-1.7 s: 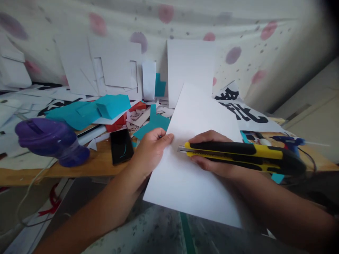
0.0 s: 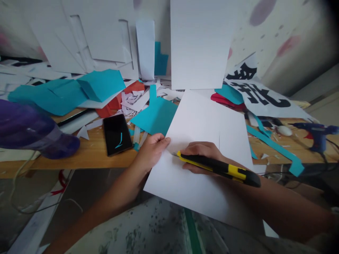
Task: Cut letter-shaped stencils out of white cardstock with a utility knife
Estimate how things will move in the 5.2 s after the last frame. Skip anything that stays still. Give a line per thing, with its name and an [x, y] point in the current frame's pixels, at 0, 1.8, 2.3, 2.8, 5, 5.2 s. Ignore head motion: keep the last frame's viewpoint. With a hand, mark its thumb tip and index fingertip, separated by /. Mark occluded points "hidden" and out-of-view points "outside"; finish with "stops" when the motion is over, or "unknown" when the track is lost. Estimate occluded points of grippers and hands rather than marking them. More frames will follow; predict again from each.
white cardstock sheet: [204, 141] [202, 110] [198, 100] [174, 73] [182, 134] [179, 142]
yellow and black utility knife: [217, 167] hidden outside [322, 218] [222, 165] [219, 161]
left hand: [172, 137]/[165, 146] [167, 140]/[154, 139] [179, 149]/[166, 135] [173, 151]/[163, 141] [198, 174]/[199, 184] [178, 184]/[182, 178]

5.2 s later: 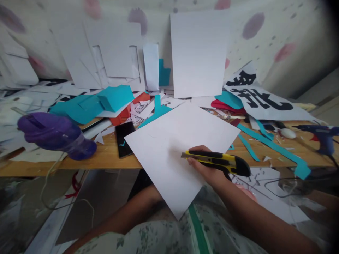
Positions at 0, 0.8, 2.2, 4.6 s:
white cardstock sheet: [181, 145] [179, 145] [177, 146] [223, 161]
yellow and black utility knife: [217, 161] [207, 173] [215, 191] outside
left hand: [181, 183]/[184, 178] [167, 171]/[167, 163] [166, 170]/[168, 169] [180, 174]/[195, 170]
right hand: [188, 159]/[191, 152] [179, 172]/[179, 162] [186, 181]/[182, 173] [308, 145]/[308, 143]

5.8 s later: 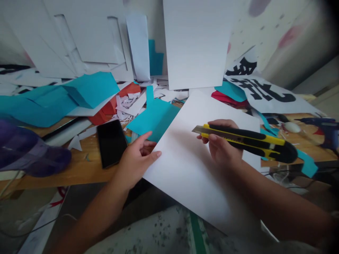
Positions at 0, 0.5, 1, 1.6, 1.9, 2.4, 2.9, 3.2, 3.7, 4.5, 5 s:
white cardstock sheet: [204, 155] [228, 123] [223, 128] [219, 130] [219, 131] [219, 130] [218, 132] [217, 135] [220, 141] [214, 143] [216, 142]
yellow and black utility knife: [245, 141] [310, 174] [272, 234] [247, 220] [245, 224] [241, 229] [245, 232] [254, 232] [263, 198] [243, 172] [250, 172]
left hand: [163, 154]/[158, 137] [173, 164]/[170, 147] [177, 173]/[174, 163] [178, 174]/[175, 174] [177, 175]/[174, 176] [177, 173]/[174, 176] [177, 175]/[173, 176] [175, 175]/[171, 177] [180, 172]/[174, 172] [176, 165]/[171, 164] [177, 166]/[171, 165]
right hand: [210, 136]/[213, 126] [243, 162]/[249, 145] [206, 190]/[212, 183] [195, 183]/[199, 169] [195, 185]/[197, 176] [195, 189]/[210, 176] [198, 192]/[202, 185] [200, 191]/[203, 184] [206, 187]/[206, 176] [203, 177]/[197, 164] [207, 176]/[201, 167]

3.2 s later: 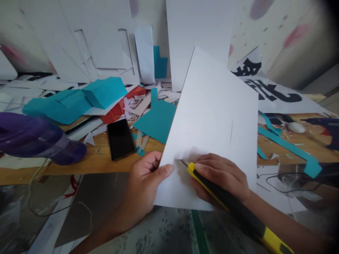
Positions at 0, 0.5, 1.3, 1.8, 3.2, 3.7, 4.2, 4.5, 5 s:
white cardstock sheet: [211, 131] [213, 136] [210, 139] [212, 139] [218, 134] [214, 132] [197, 138] [195, 141] [198, 137]
yellow and black utility knife: [233, 206] [246, 183] [234, 165] [240, 164] [280, 149] [265, 180] [254, 189] [253, 191] [245, 189]
left hand: [173, 164]/[170, 166] [178, 162]/[172, 163] [175, 158]/[171, 157] [176, 159]/[171, 158] [173, 161]/[168, 158] [174, 171]/[165, 167] [168, 182]/[165, 168] [174, 171]/[171, 165] [176, 176]/[174, 169]
right hand: [193, 178]/[193, 169] [200, 175]/[198, 165] [199, 169]/[193, 157] [203, 168]/[196, 159] [241, 159]/[240, 144] [242, 187]/[236, 179] [241, 210]/[223, 185] [217, 192]/[218, 179] [207, 192]/[209, 177]

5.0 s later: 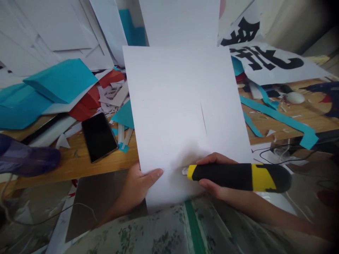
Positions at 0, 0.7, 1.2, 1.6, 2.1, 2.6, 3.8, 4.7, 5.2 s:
white cardstock sheet: [185, 123] [183, 122] [183, 123] [183, 123] [181, 127] [182, 129] [187, 135] [201, 124] [205, 133]
yellow and black utility knife: [237, 176] [238, 170] [236, 159] [237, 154] [227, 141] [214, 135] [211, 72] [261, 153] [247, 147]
left hand: [164, 170]/[161, 162] [162, 169]/[161, 162] [161, 170]/[161, 163] [161, 171]/[160, 164] [160, 171]/[160, 164] [161, 171]/[160, 164] [159, 172]/[161, 161] [167, 174]/[165, 161] [166, 168]/[168, 159]
right hand: [198, 183]/[199, 167] [201, 177]/[203, 162] [200, 172]/[201, 159] [202, 173]/[199, 159] [202, 164]/[197, 152] [200, 161]/[192, 151] [191, 101]/[188, 89] [216, 152]/[224, 129] [215, 151]/[211, 148]

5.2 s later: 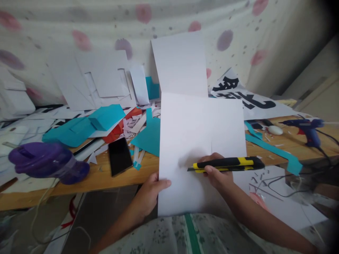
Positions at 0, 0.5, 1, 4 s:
white cardstock sheet: [200, 155] [196, 153] [192, 145] hidden
yellow and black utility knife: [228, 165] [220, 165] [215, 149] [202, 165]
left hand: [171, 182]/[173, 176] [170, 153]/[172, 145] [171, 141]/[173, 138] unknown
right hand: [206, 167]/[205, 167] [200, 169]/[199, 163] [190, 145]/[191, 137] [188, 156]/[185, 150]

